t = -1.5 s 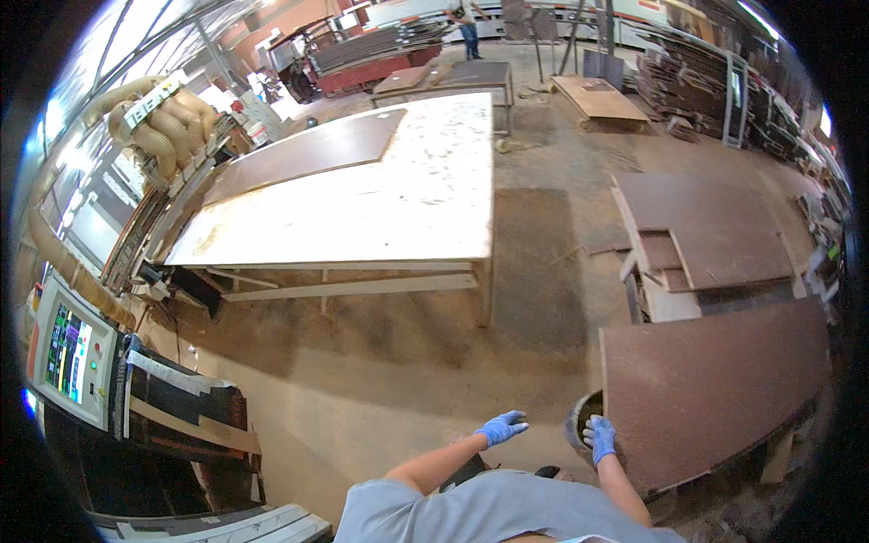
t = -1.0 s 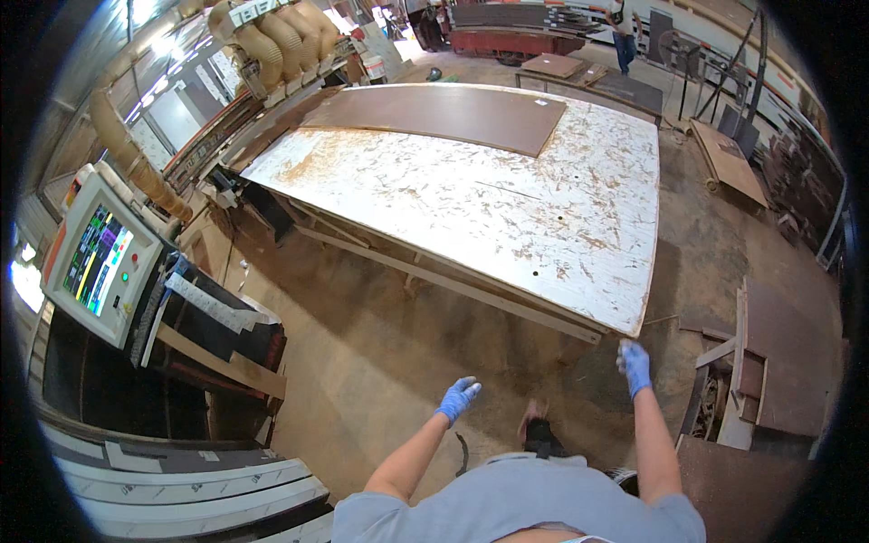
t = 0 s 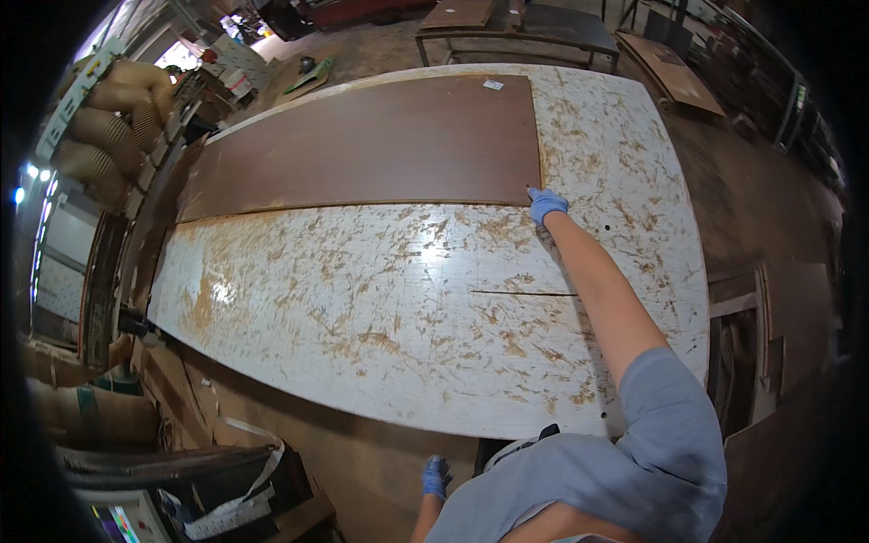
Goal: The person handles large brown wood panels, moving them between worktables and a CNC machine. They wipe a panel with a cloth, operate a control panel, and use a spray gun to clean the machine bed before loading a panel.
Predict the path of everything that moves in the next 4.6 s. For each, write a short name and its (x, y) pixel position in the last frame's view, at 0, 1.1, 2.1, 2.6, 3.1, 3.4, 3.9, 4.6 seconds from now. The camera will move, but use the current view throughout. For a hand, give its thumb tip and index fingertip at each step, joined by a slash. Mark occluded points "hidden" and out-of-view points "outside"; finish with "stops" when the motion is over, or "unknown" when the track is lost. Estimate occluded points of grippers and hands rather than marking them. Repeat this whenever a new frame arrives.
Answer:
large brown wood panel: (373, 147) (351, 306) (470, 411) (647, 453) (675, 434) (686, 435) (703, 447) (708, 449)
left hand: (437, 457)/(436, 453) (492, 493)/(487, 490) (364, 446)/(369, 436) (497, 485)/(514, 471) (483, 491)/(493, 473) (516, 478)/(520, 463) (571, 494)/(577, 482) (653, 506)/(656, 507)
right hand: (537, 209)/(533, 193) (506, 475)/(487, 453) (590, 479)/(588, 470) (701, 524)/(701, 524) (690, 514)/(681, 504) (693, 517)/(684, 510) (716, 515)/(708, 510) (686, 505)/(677, 498)

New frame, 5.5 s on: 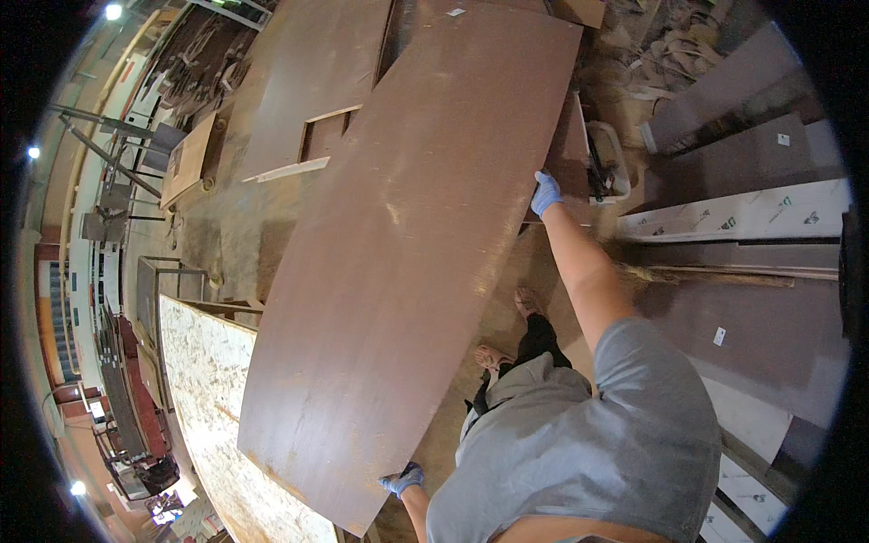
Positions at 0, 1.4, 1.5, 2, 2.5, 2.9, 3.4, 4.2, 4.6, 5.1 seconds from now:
large brown wood panel: (407, 244) (362, 275) (374, 248) (469, 112) (516, 61) (513, 60) (511, 55) (502, 93) (502, 93) hidden
left hand: (376, 475)/(382, 461) (374, 482)/(382, 473) (387, 474)/(398, 461) (471, 375)/(484, 357) (507, 264)/(513, 260) (519, 250)/(522, 256) (515, 225)/(508, 227) (566, 461)/(559, 465) (572, 470)/(573, 471) (557, 486)/(563, 479)
right hand: (534, 169)/(531, 163) (480, 296)/(480, 306) (488, 272)/(489, 282) (544, 131)/(553, 131) (586, 232)/(584, 240) (585, 230)/(584, 243) (572, 198)/(570, 211) (535, 321)/(535, 314) (490, 406)/(499, 398) (407, 488)/(408, 484)

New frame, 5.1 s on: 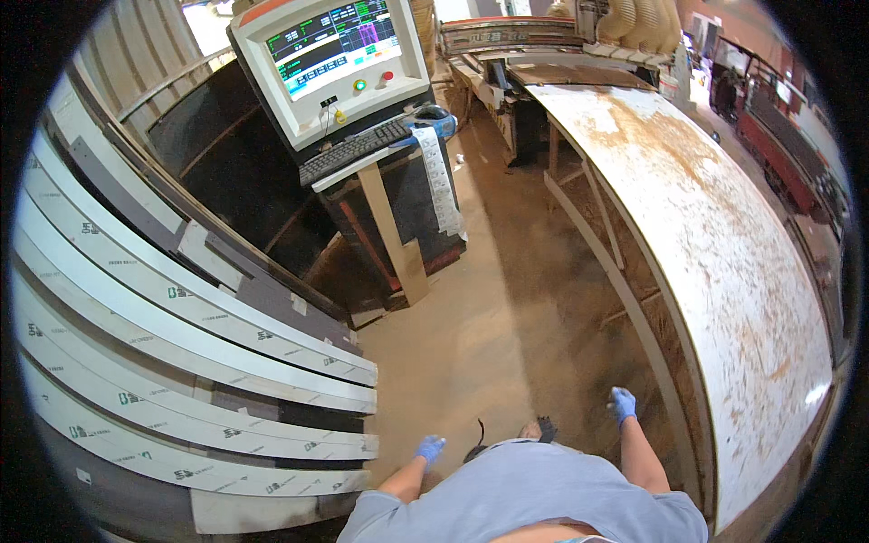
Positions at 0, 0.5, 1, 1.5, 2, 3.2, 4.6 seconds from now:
left hand: (446, 438)/(439, 437) (461, 401)/(454, 403) (405, 320)/(406, 324) (420, 360)/(415, 357) (418, 332)/(415, 336) (414, 342)/(415, 351) (420, 346)/(418, 343)
right hand: (612, 390)/(610, 392) (542, 222)/(541, 220) (448, 125)/(449, 112) (433, 122)/(427, 110) stops

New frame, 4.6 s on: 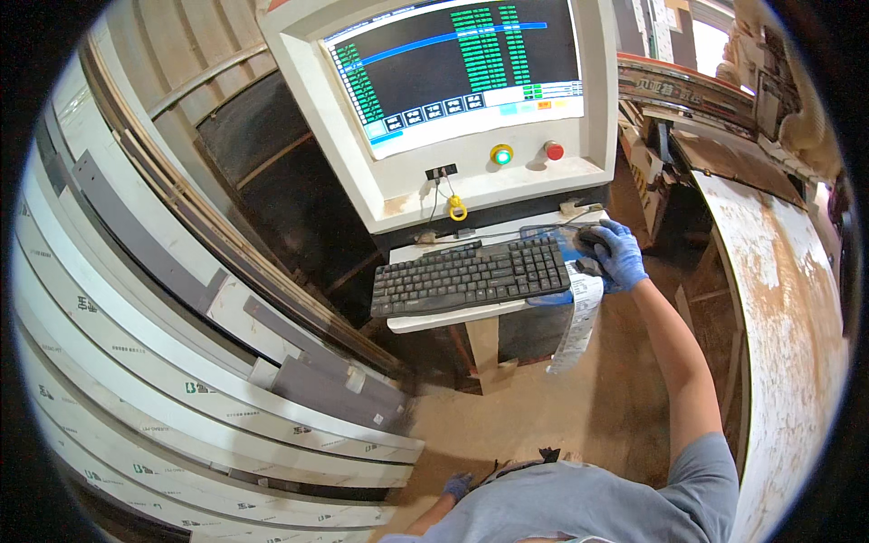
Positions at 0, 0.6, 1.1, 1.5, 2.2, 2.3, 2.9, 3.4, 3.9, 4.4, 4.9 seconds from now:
white paper label strip: (581, 312) (581, 312) (581, 312) (575, 309) (571, 307) (571, 308) (566, 303) (572, 326) (564, 359) (676, 509) hidden
left hand: (473, 482)/(473, 473) (473, 476)/(471, 473) (498, 434)/(490, 429) (576, 346)/(562, 325) (572, 329)/(569, 334) (568, 328)/(567, 334) (572, 313)/(567, 308) (558, 312)/(565, 312) (557, 364)/(558, 353) (671, 512)/(688, 496) unknown
right hand: (601, 247)/(596, 231) (600, 247)/(596, 231) (603, 241)/(602, 226) (593, 322)/(596, 311) (586, 338)/(588, 332) (586, 341)/(587, 335) (600, 280)/(601, 270) (576, 268)/(581, 255) (625, 338)/(634, 324) outside outside

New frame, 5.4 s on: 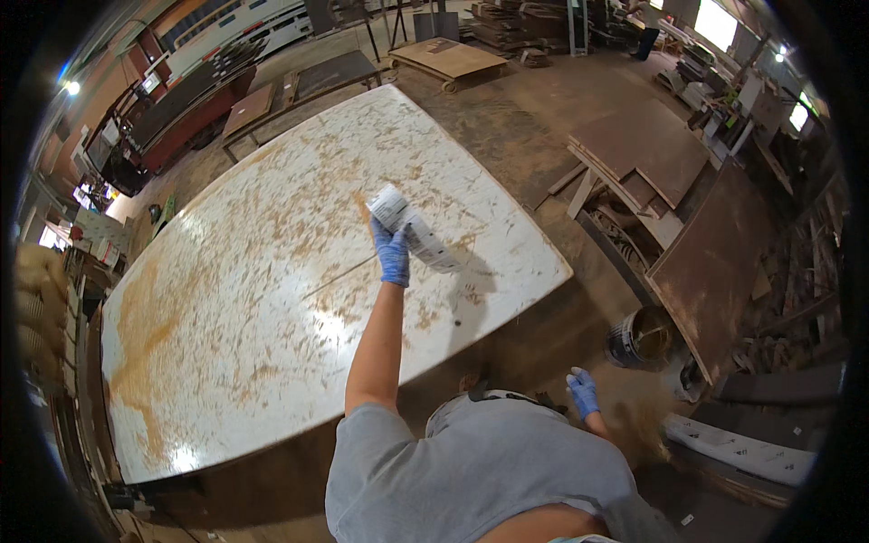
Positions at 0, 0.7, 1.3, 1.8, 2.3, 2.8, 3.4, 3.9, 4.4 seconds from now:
white paper label strip: (411, 231) (399, 219) (379, 211) (379, 211) (379, 211) (379, 211) (379, 211) (379, 211) hidden
left hand: (405, 230)/(378, 213) (445, 241)/(419, 241) (435, 213)/(407, 218) (431, 148)/(414, 145) (399, 118)/(382, 125) (376, 116)/(363, 126) (345, 128)/(341, 137) (330, 137)/(332, 141) (225, 166)/(219, 172)
right hand: (568, 377)/(570, 369) (622, 279)/(619, 277) (598, 228)/(597, 231) (535, 161)/(535, 164) (521, 123)/(523, 127) (451, 96)/(452, 99) (378, 91)/(380, 94) (300, 118)/(299, 124) (257, 144)/(259, 148)

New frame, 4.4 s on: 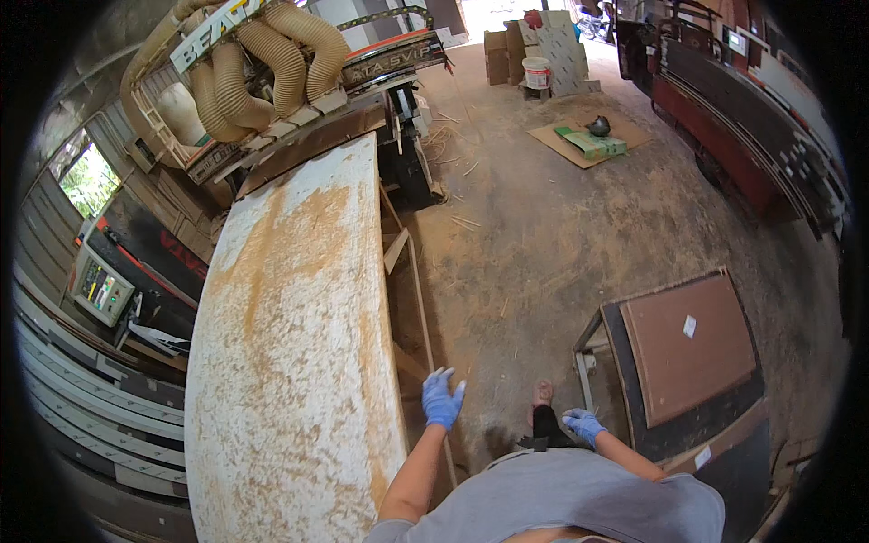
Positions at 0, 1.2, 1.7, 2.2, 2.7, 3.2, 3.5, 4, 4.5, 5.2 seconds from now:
short brown wood offcut: (398, 129) (398, 129) (398, 129) (402, 125) (454, 115) (474, 133) (469, 130) (457, 133) (447, 110) (406, 92)
long thin wood strip: hidden hidden hidden (394, 124) (394, 124) (399, 123) (398, 127) (395, 132) (392, 131) (403, 108)
left hand: (462, 386)/(449, 372) (420, 181)/(410, 187) (410, 160)/(399, 166) (421, 161)/(421, 166) (404, 135)/(401, 137) (401, 140)/(400, 144) (401, 150)/(403, 155) (400, 173)/(397, 178) (393, 171)/(390, 177) (334, 174)/(333, 174)
right hand: (562, 419)/(561, 416) (511, 203)/(513, 207) (486, 157)/(489, 161) (426, 147)/(431, 152) (467, 148)/(469, 150) (489, 169)/(492, 170) (485, 163)/(487, 166) (476, 165)/(479, 167) (457, 139)/(460, 143) (404, 118)/(405, 122)

